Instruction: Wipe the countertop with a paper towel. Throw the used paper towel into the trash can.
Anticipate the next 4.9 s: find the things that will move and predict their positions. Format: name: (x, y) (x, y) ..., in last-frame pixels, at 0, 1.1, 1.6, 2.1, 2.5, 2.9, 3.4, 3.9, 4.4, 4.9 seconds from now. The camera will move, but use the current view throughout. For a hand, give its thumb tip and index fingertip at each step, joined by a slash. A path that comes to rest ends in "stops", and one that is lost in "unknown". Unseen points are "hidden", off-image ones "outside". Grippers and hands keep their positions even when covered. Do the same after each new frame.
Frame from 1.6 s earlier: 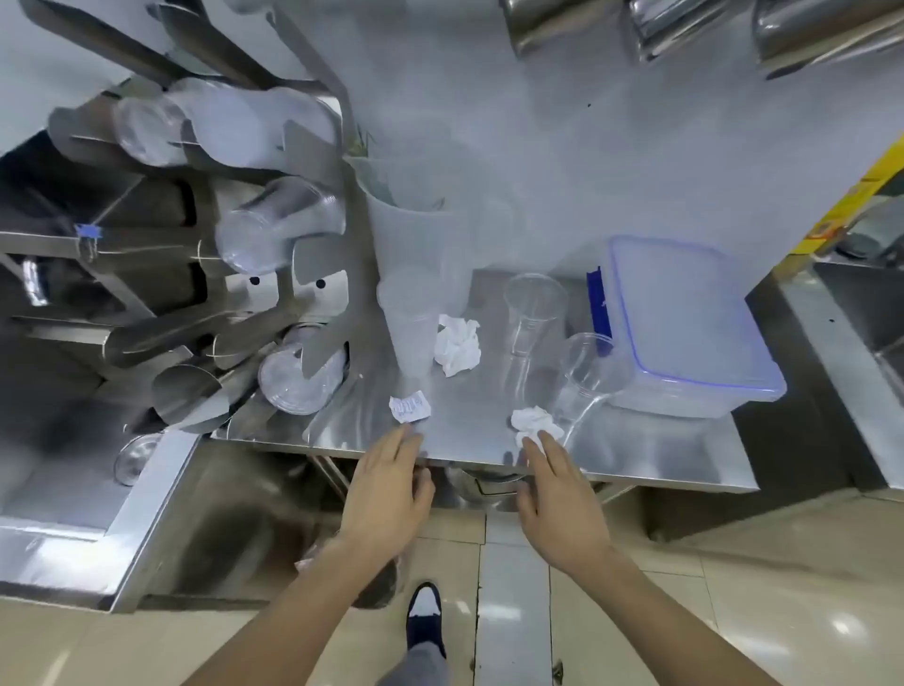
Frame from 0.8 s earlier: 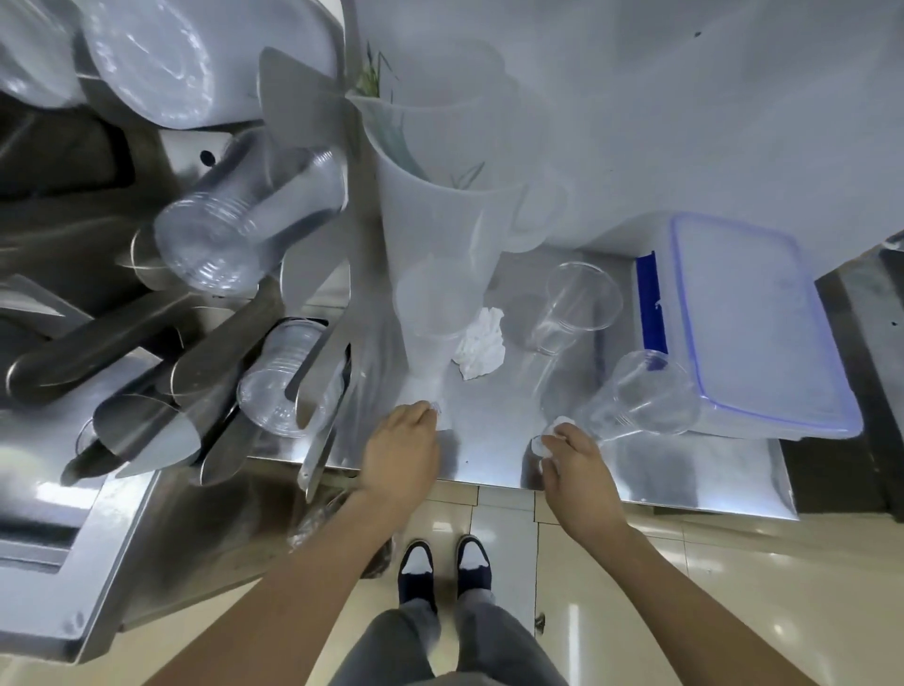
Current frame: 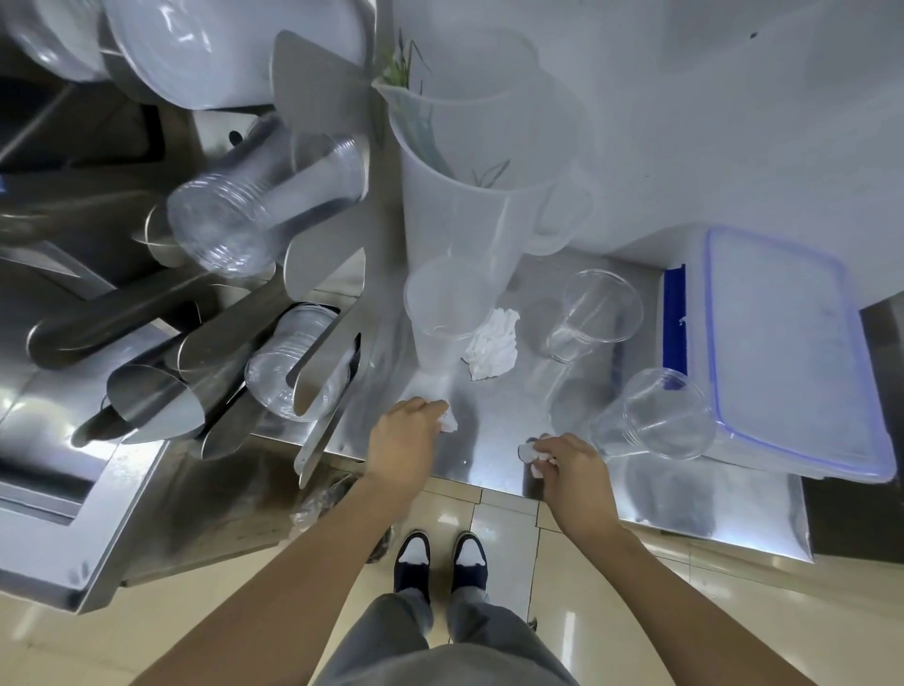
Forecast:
small white paper scrap: (446, 420) (441, 411) (442, 410) (446, 418) (458, 449) (446, 469) (374, 523) (236, 633) (185, 672) (237, 627)
small crumpled paper towel: (531, 453) (484, 373) hidden hidden hidden hidden hidden hidden hidden hidden
large crumpled paper towel: (492, 345) (497, 333) (487, 371) (494, 405) (500, 438) (484, 449) (428, 495) (299, 607) (263, 628) (297, 594)
left hand: (423, 447)/(439, 433) (434, 417)/(435, 405) (435, 417)/(436, 404) (441, 424)/(442, 416) (457, 451)/(460, 447) (440, 475)/(440, 471) (374, 525)/(370, 518) (249, 626)/(247, 615) (210, 655)/(198, 651) (255, 624)/(245, 622)
right hand: (555, 470)/(533, 457) (490, 370)/(482, 369) (508, 398)/(493, 391) (514, 423)/(504, 415) (511, 450)/(503, 439) (484, 458)/(483, 447) (430, 502)/(431, 494) (310, 612)/(309, 601) (284, 629)/(276, 614) (311, 594)/(304, 584)

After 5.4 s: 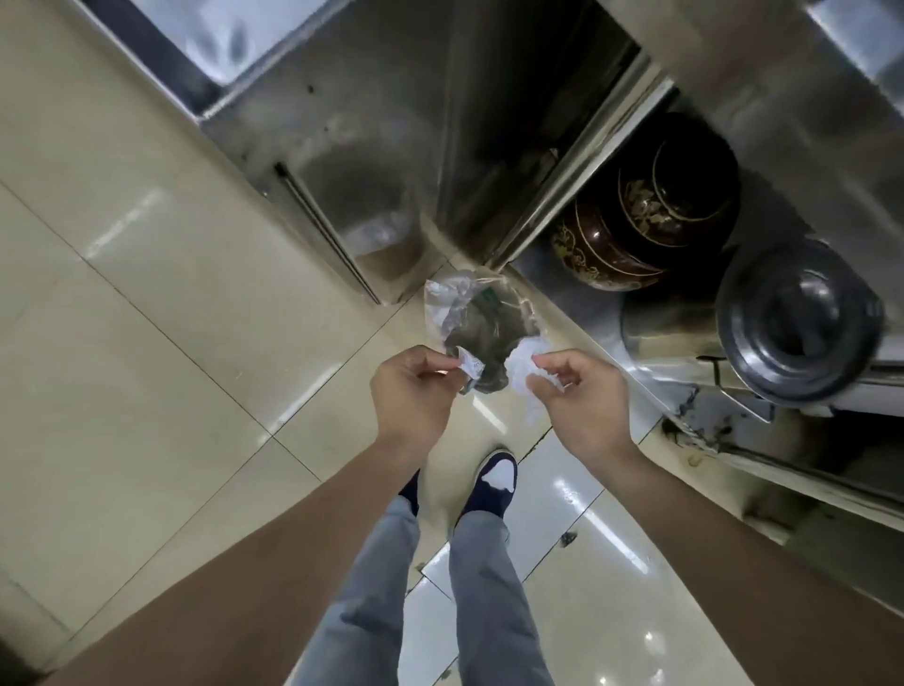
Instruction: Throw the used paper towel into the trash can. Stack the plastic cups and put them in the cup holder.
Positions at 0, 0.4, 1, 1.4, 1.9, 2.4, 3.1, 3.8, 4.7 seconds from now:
small white paper scrap: (469, 364) (471, 350) (481, 337) hidden hidden hidden hidden hidden hidden
large crumpled paper towel: (528, 365) (507, 353) (496, 336) (484, 325) hidden hidden hidden hidden hidden
left hand: (460, 379)/(462, 371) (465, 357)/(468, 352) (472, 340)/(482, 335) (469, 341)/(478, 337) (511, 338)/(513, 337) unknown
right hand: (532, 377)/(530, 364) (514, 358)/(510, 350) (517, 343)/(506, 338) (514, 346)/(505, 345) (556, 343)/(557, 348) unknown

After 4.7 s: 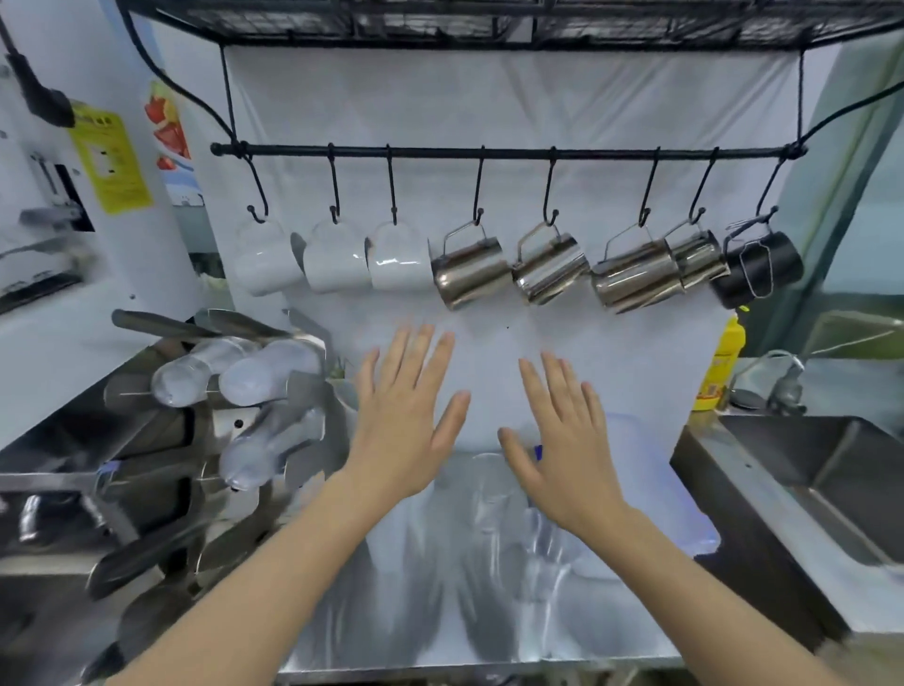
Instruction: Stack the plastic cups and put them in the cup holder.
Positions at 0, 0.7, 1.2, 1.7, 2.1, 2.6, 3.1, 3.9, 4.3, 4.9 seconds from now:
clear plastic cup: (494, 491) (494, 491) (494, 491) (497, 485) (493, 481) (491, 461) (476, 432) (504, 434) (518, 427) (521, 432)
clear plastic cup: (551, 530) (551, 530) (551, 530) (542, 549) (538, 553) (540, 547) (582, 414) (538, 416) (527, 425) (529, 430)
left hand: (461, 390)/(444, 334) (508, 487)/(475, 448) (512, 495)/(484, 456) (509, 500)/(478, 447) (508, 494)/(476, 442) (514, 463)/(474, 405) (505, 441)/(458, 382) (540, 458)/(498, 386) (557, 455)/(512, 385) (555, 459)/(523, 383)
right hand: (505, 429)/(526, 361) (541, 545)/(561, 483) (535, 564)/(543, 488) (530, 570)/(541, 504) (532, 570)/(544, 513) (531, 569)/(542, 511) (580, 428)/(619, 386) (549, 429)/(561, 373) (525, 439)/(534, 389) (527, 445)/(532, 394)

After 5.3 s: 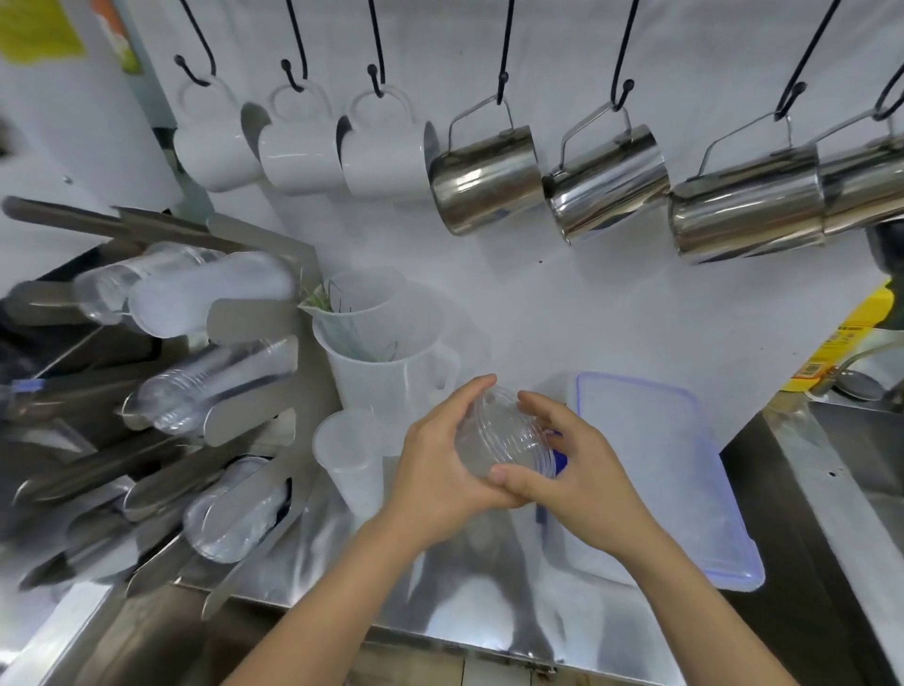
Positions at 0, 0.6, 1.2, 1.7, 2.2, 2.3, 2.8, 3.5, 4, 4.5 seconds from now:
clear plastic cup: (497, 444) (376, 493) (85, 510) (76, 524) (84, 500) (92, 492) (136, 459) (175, 421) (167, 398) (180, 386)
clear plastic cup: (506, 440) (381, 485) (96, 502) (85, 517) (94, 493) (101, 487) (144, 454) (180, 417) (172, 394) (185, 382)
left hand: (531, 491)/(500, 381) (418, 487)/(362, 398) (79, 509)/(75, 400) (39, 512)/(82, 421) (53, 455)/(97, 383) (54, 440)/(104, 369) (106, 373)/(140, 387) (83, 372)/(120, 382) (111, 430)/(121, 379) (129, 406)/(117, 392)
right hand: (491, 477)/(516, 391) (417, 469)/(420, 415) (33, 487)/(124, 411) (132, 407)/(156, 376) (169, 384)/(169, 350) (166, 386)/(169, 350) (165, 392)/(158, 364) (214, 369)/(215, 361) (135, 403)/(197, 370) (173, 416)/(177, 391)

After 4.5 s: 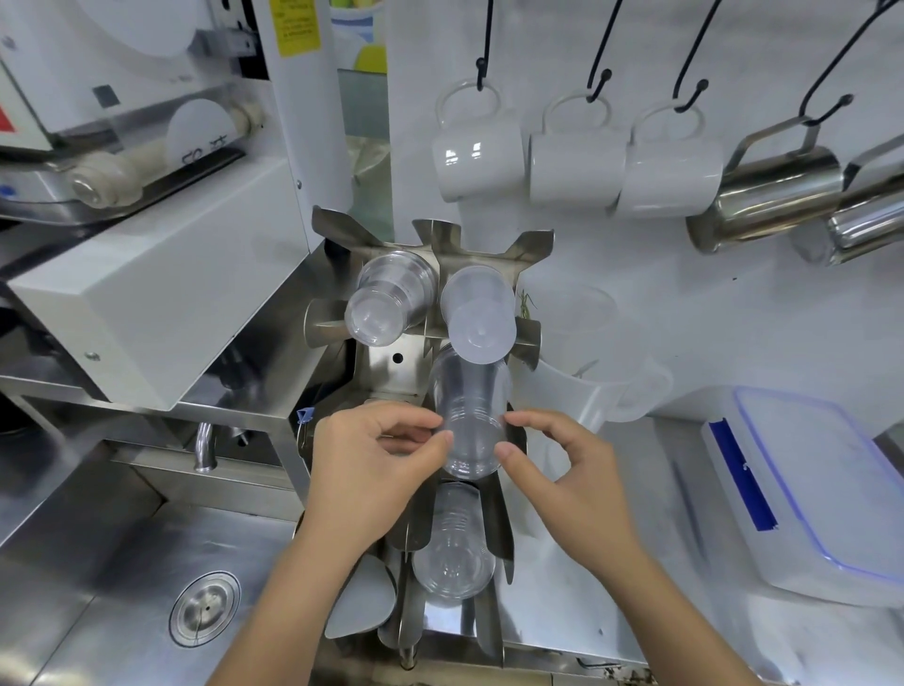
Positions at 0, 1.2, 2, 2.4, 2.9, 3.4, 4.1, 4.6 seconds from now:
tall frosted plastic cup: hidden hidden (604, 477) (581, 468) (591, 462) (643, 480) (502, 524) (449, 507)
left hand: (446, 438)/(442, 423) (499, 457)/(476, 410) (639, 505)/(596, 430) (585, 512)/(529, 463) (594, 512)/(567, 454) (639, 526)/(598, 427) (538, 549)/(459, 402) (474, 504)/(434, 419)
right hand: (500, 449)/(503, 421) (537, 473)/(545, 424) (621, 501)/(633, 436) (593, 510)/(603, 437) (603, 497)/(616, 428) (659, 499)/(682, 406) (536, 465)/(561, 385) (499, 477)/(508, 418)

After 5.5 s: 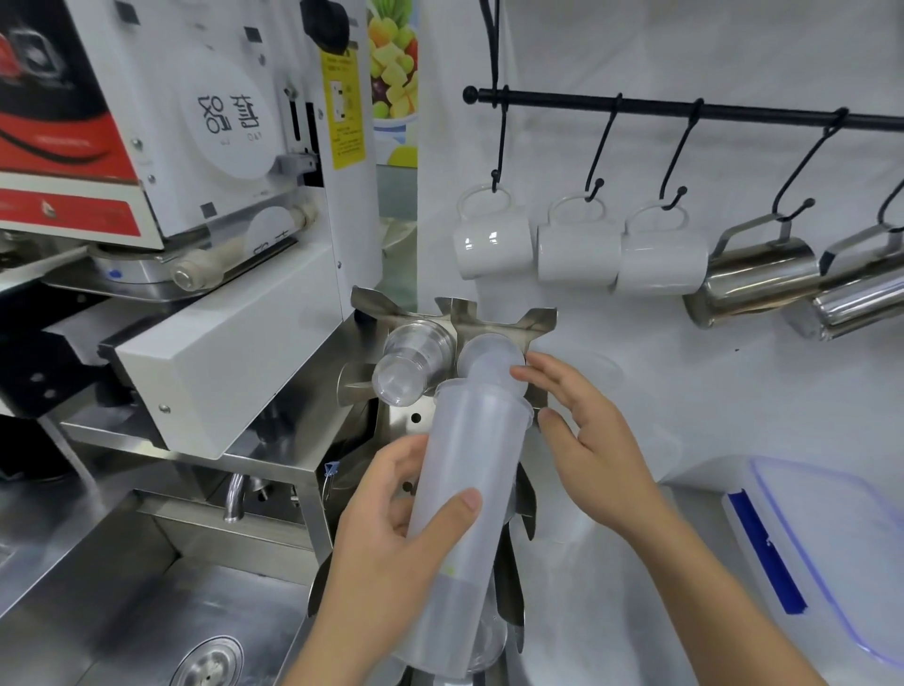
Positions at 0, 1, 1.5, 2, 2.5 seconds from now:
tall frosted plastic cup: (463, 523) (471, 464) (483, 439) (495, 394) (494, 383)
left hand: (478, 504)/(449, 442) (486, 426)/(458, 400) (469, 426)/(466, 405) (481, 398)/(468, 387) (475, 389)/(474, 385)
right hand: (550, 412)/(530, 355) (481, 514)/(497, 406) (483, 518)/(498, 415) (519, 400)/(525, 396) (518, 387)/(525, 403)

